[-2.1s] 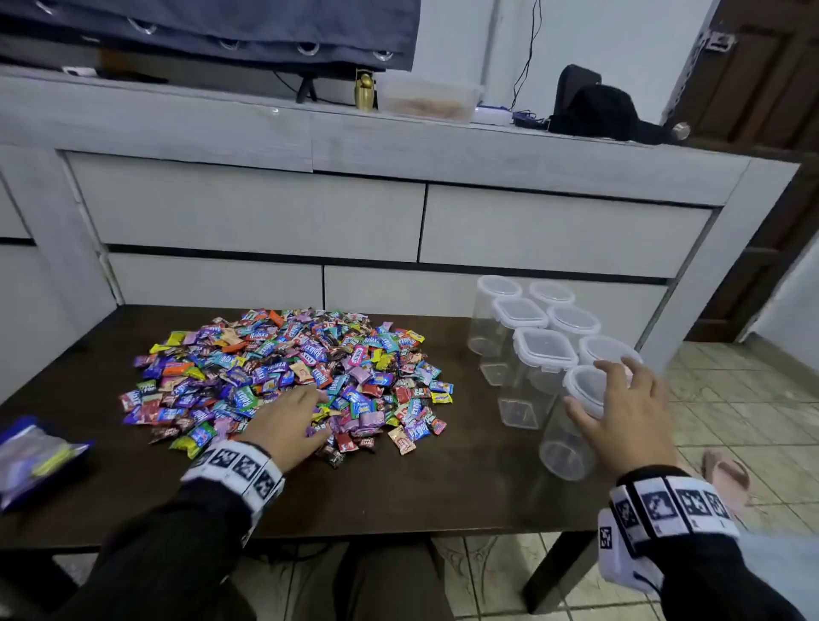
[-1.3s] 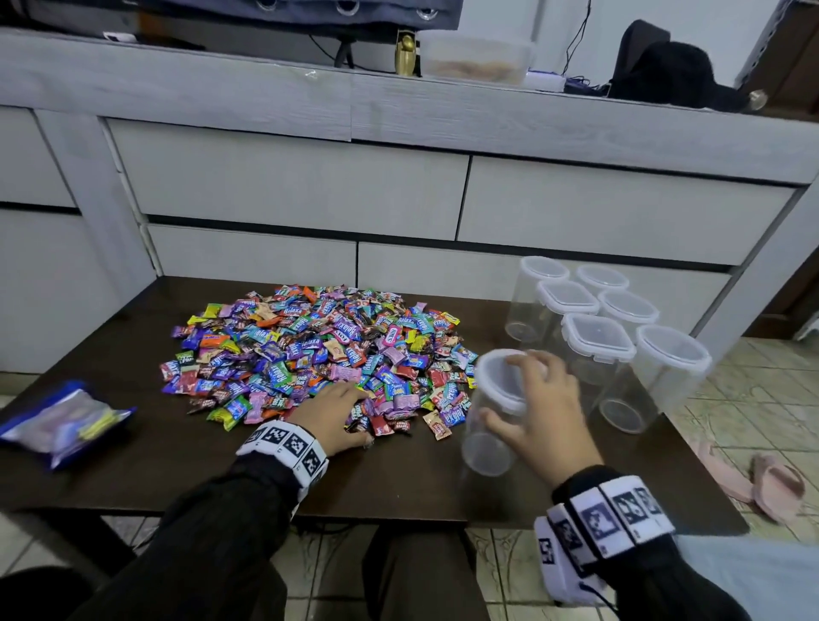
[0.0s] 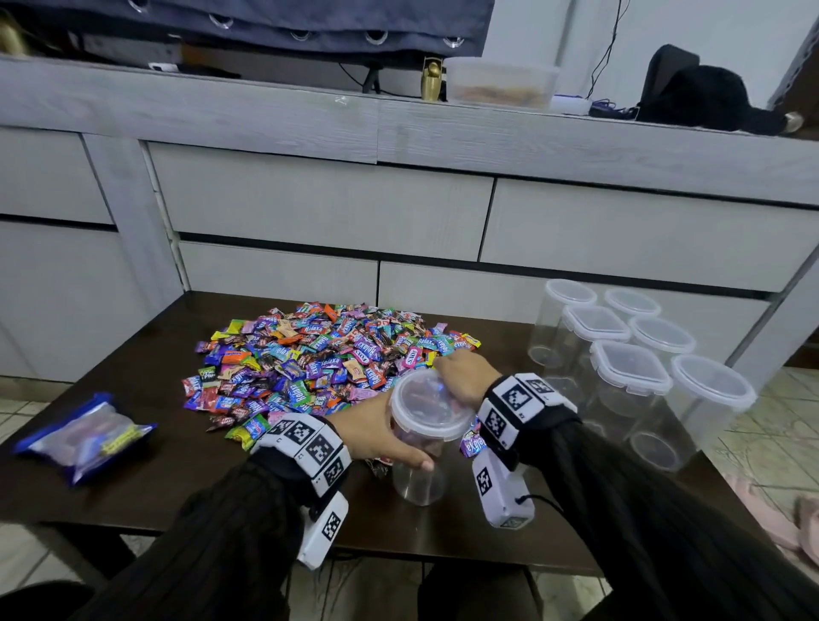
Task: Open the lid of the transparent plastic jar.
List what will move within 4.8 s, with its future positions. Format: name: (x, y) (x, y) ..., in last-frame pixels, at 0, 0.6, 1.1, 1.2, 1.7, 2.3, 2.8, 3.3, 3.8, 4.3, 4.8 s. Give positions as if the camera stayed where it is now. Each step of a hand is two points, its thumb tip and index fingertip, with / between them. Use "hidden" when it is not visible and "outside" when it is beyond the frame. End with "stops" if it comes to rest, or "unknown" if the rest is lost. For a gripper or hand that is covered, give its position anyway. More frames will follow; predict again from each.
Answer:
clear round plastic jar: (424, 446) (430, 440) (434, 443) (434, 441) (432, 443) (439, 435) (441, 435) (442, 436) (445, 458) (454, 457) (451, 451)
round clear jar lid: (433, 403) (437, 398) (441, 401) (442, 401) (440, 402) (448, 395) (447, 392) (453, 393) (448, 416) (455, 406) (455, 399)
left hand: (424, 466)/(436, 397) (446, 456)/(435, 381) (452, 458)/(444, 384) (457, 456)/(446, 385) (457, 457)/(441, 384) (461, 450)/(443, 378) (463, 452)/(441, 379) (458, 455)/(446, 382) (436, 458)/(448, 443) (479, 458)/(465, 402) (470, 458)/(465, 398)
right hand: (445, 355)/(445, 378) (423, 348)/(463, 378) (411, 345)/(448, 368) (414, 349)/(457, 376) (428, 337)/(460, 367) (437, 353)/(465, 382) (443, 345)/(466, 377) (458, 346)/(479, 366) (392, 372)/(416, 391) (432, 363)/(441, 373) (428, 395)/(435, 367)

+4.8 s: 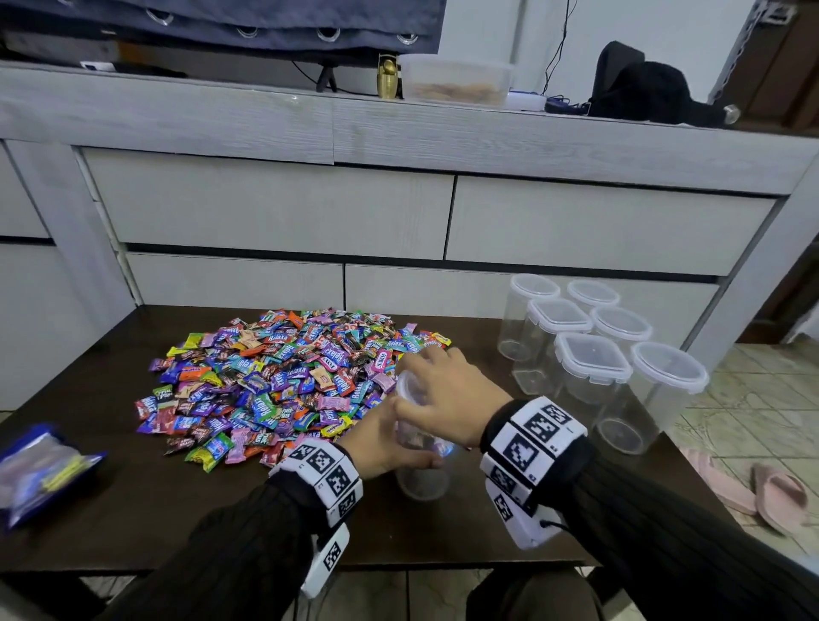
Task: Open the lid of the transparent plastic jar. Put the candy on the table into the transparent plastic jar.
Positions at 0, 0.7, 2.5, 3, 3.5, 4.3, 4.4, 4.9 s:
clear round plastic jar: (424, 455) (402, 451) (389, 451) stops
round clear jar lid: (421, 403) (539, 488) (527, 496) stops
handful of wrapped candies: hidden hidden (323, 398) (333, 390) (323, 366) (392, 371) (390, 373) (384, 391)
handful of wrapped candies: hidden hidden hidden (404, 392) (430, 360) (443, 363) stops
left hand: (442, 460)/(434, 399) (412, 480)/(406, 405) (356, 420)/(350, 382) (351, 398)/(342, 386) (342, 360)/(333, 362) (407, 368)/(400, 357) (402, 366)/(397, 358) (404, 391)/(398, 381)
right hand: (394, 401)/(401, 371) (503, 484)/(527, 457) (368, 409)/(381, 376) (391, 409)/(390, 393) (425, 368)/(414, 358) (434, 369)/(426, 354) (433, 369)/(425, 354) (435, 375)/(427, 362)

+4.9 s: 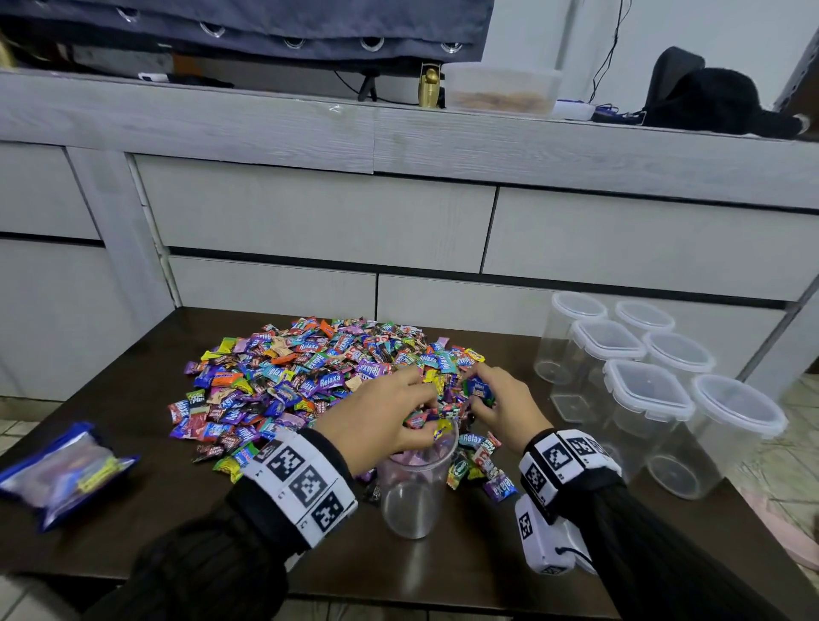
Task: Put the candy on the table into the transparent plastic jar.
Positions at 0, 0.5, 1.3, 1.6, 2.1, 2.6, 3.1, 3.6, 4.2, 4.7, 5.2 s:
handful of wrapped candies: (420, 415) (433, 436) (435, 438) (414, 424) (414, 513) (413, 513) (413, 513) (411, 511) hidden hidden hidden
handful of wrapped candies: (477, 389) (481, 379) (478, 354) (470, 360) (425, 416) (414, 433) (409, 449) (408, 481) hidden hidden hidden
left hand: (442, 417)/(435, 405) (454, 435)/(449, 421) (461, 440)/(458, 424) (451, 434)/(419, 392) (437, 493)/(422, 443) (434, 488)/(431, 414) (420, 507)/(415, 415) (397, 511)/(397, 408) (377, 461)/(344, 399) (365, 439)/(369, 401) (372, 424)/(360, 409)
right hand: (471, 397)/(463, 383) (475, 386)/(466, 372) (463, 361)/(455, 345) (455, 364)/(448, 351) (415, 416)/(397, 404) (408, 437)/(389, 428) (407, 423)/(390, 411) (463, 379)/(455, 364) (417, 460)/(437, 402) (417, 437)/(423, 421) (436, 427)/(436, 419)

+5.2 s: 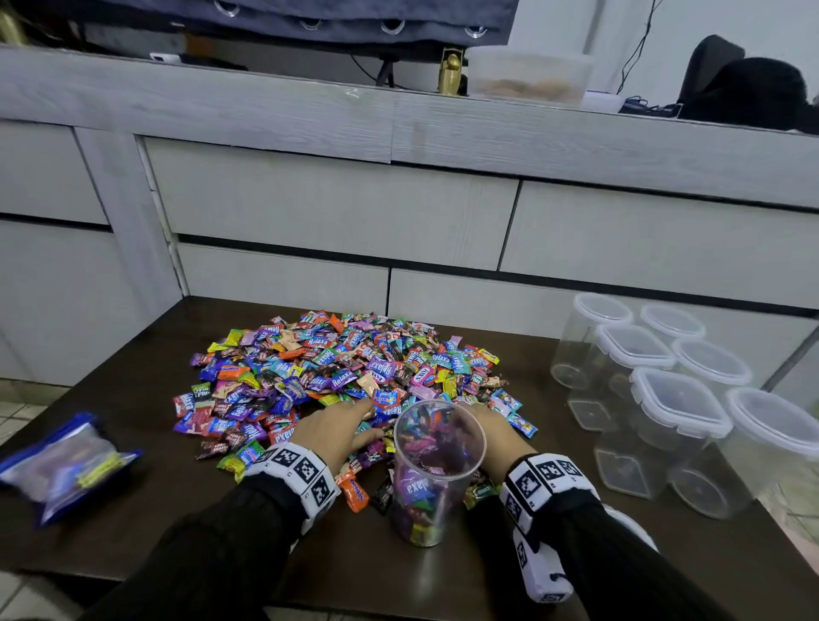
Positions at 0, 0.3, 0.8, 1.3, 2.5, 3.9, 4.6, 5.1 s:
handful of wrapped candies: (363, 423) (362, 392) (437, 365) (451, 431) (448, 443) (431, 477) hidden hidden
handful of wrapped candies: (463, 420) (485, 408) (510, 393) (502, 371) (511, 371) (434, 451) hidden hidden
left hand: (382, 426)/(370, 409) (386, 387)/(366, 388) (459, 375)/(435, 376) (467, 446)/(460, 424) (485, 442)/(479, 406) (376, 491)/(351, 388) (385, 486)/(366, 410) (378, 454)/(377, 416)
right hand: (448, 431)/(449, 422) (480, 409)/(470, 402) (495, 389)/(492, 385) (481, 368)/(478, 365) (490, 365)/(487, 361) (488, 460)/(527, 424) (433, 471)/(453, 413) unknown

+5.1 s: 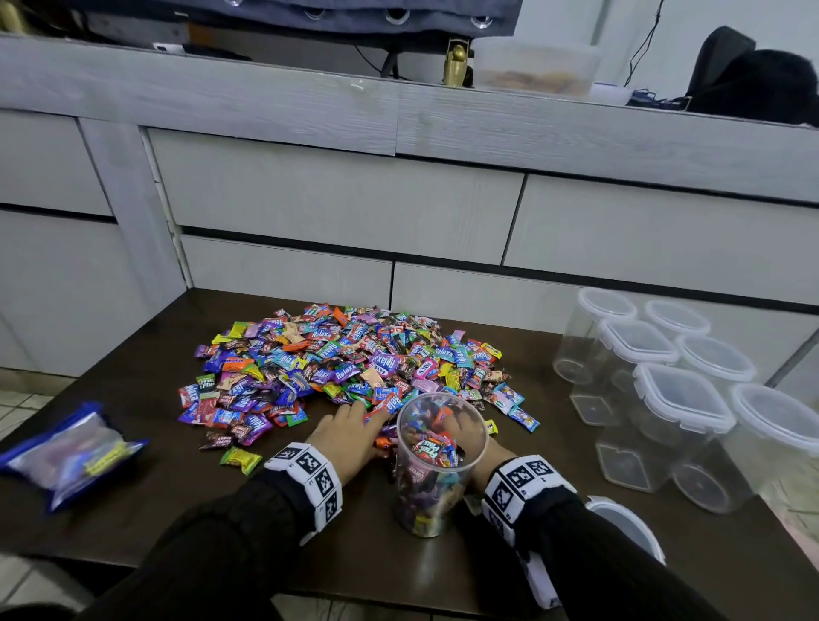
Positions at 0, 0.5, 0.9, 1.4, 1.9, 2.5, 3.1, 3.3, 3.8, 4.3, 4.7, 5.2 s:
handful of wrapped candies: (379, 430) (377, 429) (370, 416) (417, 335) (469, 399) (461, 428) hidden hidden hidden hidden hidden hidden
handful of wrapped candies: hidden hidden (490, 410) (506, 359) (504, 363) (512, 362) (442, 431) (435, 427) (426, 439) stops
handful of wrapped candies: hidden hidden hidden hidden hidden hidden hidden hidden (494, 490) (484, 405) hidden hidden
left hand: (381, 446)/(380, 409) (384, 455)/(374, 419) (384, 412)/(362, 418) (439, 328)/(435, 342) (475, 400)/(476, 403) (489, 426)/(484, 402) (455, 489)/(449, 375) (454, 485)/(441, 367) (437, 482)/(434, 396) stops

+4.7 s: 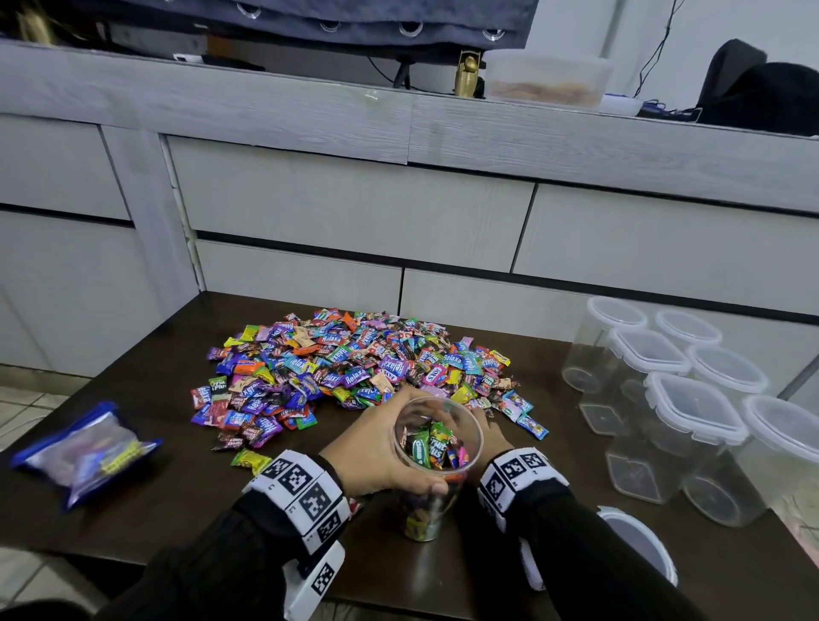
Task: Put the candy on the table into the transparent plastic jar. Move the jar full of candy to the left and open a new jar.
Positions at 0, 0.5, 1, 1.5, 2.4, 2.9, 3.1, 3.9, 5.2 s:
clear round plastic jar: (431, 470) (433, 471) (433, 473) (438, 470) (440, 476) (442, 472) (443, 470) (446, 470) (137, 444)
handful of wrapped candies: hidden hidden hidden (512, 361) (450, 431) (455, 417) (450, 425) (448, 429) (124, 402)
left hand: (446, 481)/(441, 402) (446, 483)/(442, 402) (448, 484)/(442, 403) (454, 481)/(447, 401) (460, 477)/(451, 396) (459, 481)/(450, 394) (457, 482)/(452, 401) (461, 486)/(453, 398) (154, 435)/(116, 375)
right hand: (439, 453)/(439, 405) (444, 462)/(433, 413) (443, 452)/(438, 415) (498, 365)/(491, 355) (440, 436)/(422, 425) (458, 424)/(433, 399) (461, 414)/(449, 401) (476, 409)/(471, 404) (463, 491)/(470, 453)

